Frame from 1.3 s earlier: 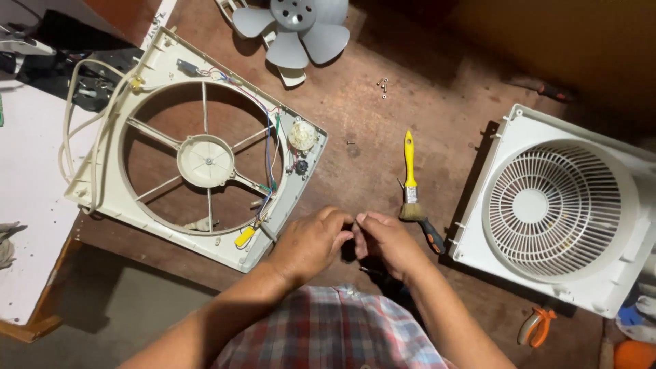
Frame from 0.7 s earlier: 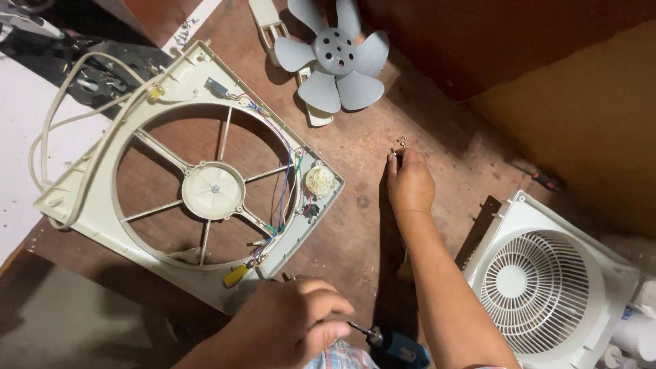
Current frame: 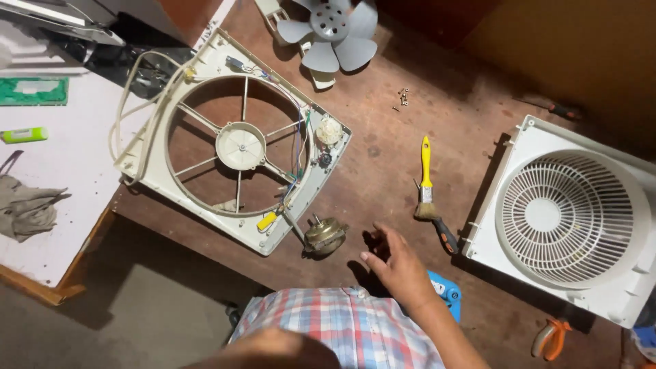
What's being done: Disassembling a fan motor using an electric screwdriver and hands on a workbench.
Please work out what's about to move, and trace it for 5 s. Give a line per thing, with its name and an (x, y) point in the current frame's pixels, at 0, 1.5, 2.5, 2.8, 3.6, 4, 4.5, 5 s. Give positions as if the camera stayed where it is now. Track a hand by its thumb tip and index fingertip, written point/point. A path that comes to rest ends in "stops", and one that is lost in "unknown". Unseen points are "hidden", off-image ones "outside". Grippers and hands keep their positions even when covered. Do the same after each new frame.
fan motor body with copper windings: (324, 234) (344, 250) (345, 254) (345, 256) (347, 254) (353, 256) (361, 251) (361, 250)
left hand: (310, 361)/(294, 368) (334, 257)/(333, 232) (348, 271)/(346, 238) (346, 273)/(346, 241) (342, 271)/(339, 244) (334, 261)/(331, 244) (327, 226)/(335, 254) (311, 215)/(338, 241)
right hand: (364, 251)/(373, 222) (337, 275)/(349, 232) (341, 283)/(353, 241) (342, 283)/(353, 243) (346, 276)/(352, 243) (354, 258)/(351, 242) (370, 220)/(351, 251) (370, 224)/(352, 258)

